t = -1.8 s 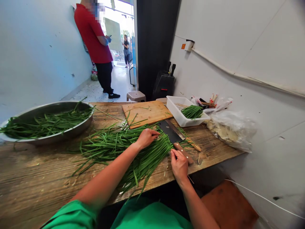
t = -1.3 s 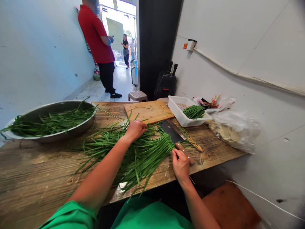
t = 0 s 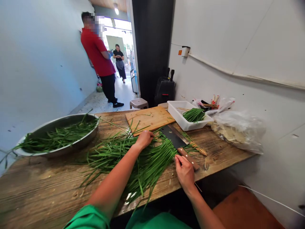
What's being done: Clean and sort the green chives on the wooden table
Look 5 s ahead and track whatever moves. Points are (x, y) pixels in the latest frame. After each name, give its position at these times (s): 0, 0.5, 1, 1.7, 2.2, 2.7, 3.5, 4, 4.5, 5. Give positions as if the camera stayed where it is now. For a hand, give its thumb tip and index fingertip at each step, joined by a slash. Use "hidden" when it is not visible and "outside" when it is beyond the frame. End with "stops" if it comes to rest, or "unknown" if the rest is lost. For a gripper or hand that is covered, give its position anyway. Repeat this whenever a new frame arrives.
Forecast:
left hand: (152, 138)/(156, 138) (157, 137)/(158, 137) (162, 139)/(162, 141) (162, 140)/(163, 140) (156, 138)/(158, 138) (150, 137)/(151, 138) (156, 135)/(156, 135) (163, 140)/(163, 140) (163, 140)/(163, 140) (152, 135)/(154, 135)

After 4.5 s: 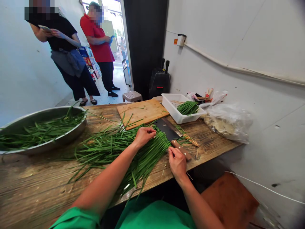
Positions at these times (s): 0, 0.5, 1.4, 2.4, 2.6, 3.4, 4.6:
left hand: (156, 133)/(156, 134) (145, 129)/(146, 129) (136, 132)/(137, 132) (156, 133)/(157, 133) (156, 133)/(157, 134) (157, 136)/(160, 135) (148, 129)/(149, 130)

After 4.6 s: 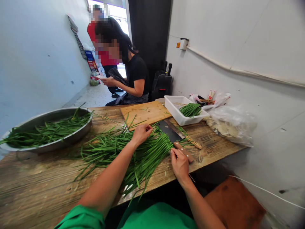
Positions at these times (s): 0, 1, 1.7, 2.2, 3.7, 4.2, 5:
left hand: (151, 130)/(152, 131) (158, 135)/(159, 135) (159, 135)/(159, 135) (145, 128)/(147, 128) (153, 131)/(154, 130) (157, 134)/(158, 134) (157, 135)/(159, 134)

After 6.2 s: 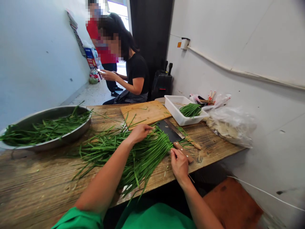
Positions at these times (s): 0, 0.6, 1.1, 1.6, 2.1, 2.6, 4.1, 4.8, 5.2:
left hand: (150, 132)/(154, 131) (142, 128)/(143, 128) (151, 129)/(153, 129) (156, 132)/(157, 134) (158, 134)/(159, 135) (159, 135)/(159, 135) (158, 134)/(159, 133) stops

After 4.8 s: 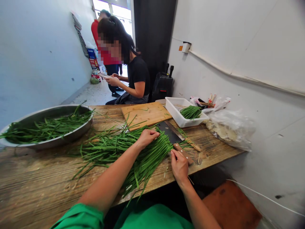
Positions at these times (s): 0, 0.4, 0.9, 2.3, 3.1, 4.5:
left hand: (161, 134)/(160, 137) (160, 134)/(160, 136) (161, 135)/(160, 137) (164, 133)/(162, 134) (160, 137)/(160, 139) (150, 142)/(152, 134)
right hand: (173, 153)/(170, 150) (173, 153)/(170, 150) (173, 153)/(170, 150) (174, 150)/(169, 149) (170, 155)/(169, 152) (179, 147)/(174, 145)

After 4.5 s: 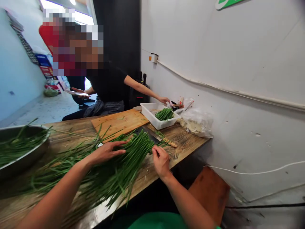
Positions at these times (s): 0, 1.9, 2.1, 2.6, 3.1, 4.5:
bunch of green chives on a skewer: (131, 160) hidden (153, 102) (137, 106) (124, 158) (125, 172)
left hand: (125, 152)/(128, 143) (89, 179)/(103, 167) (90, 166)/(97, 162) (120, 157)/(122, 146) (87, 163)/(90, 155) (104, 156)/(108, 155)

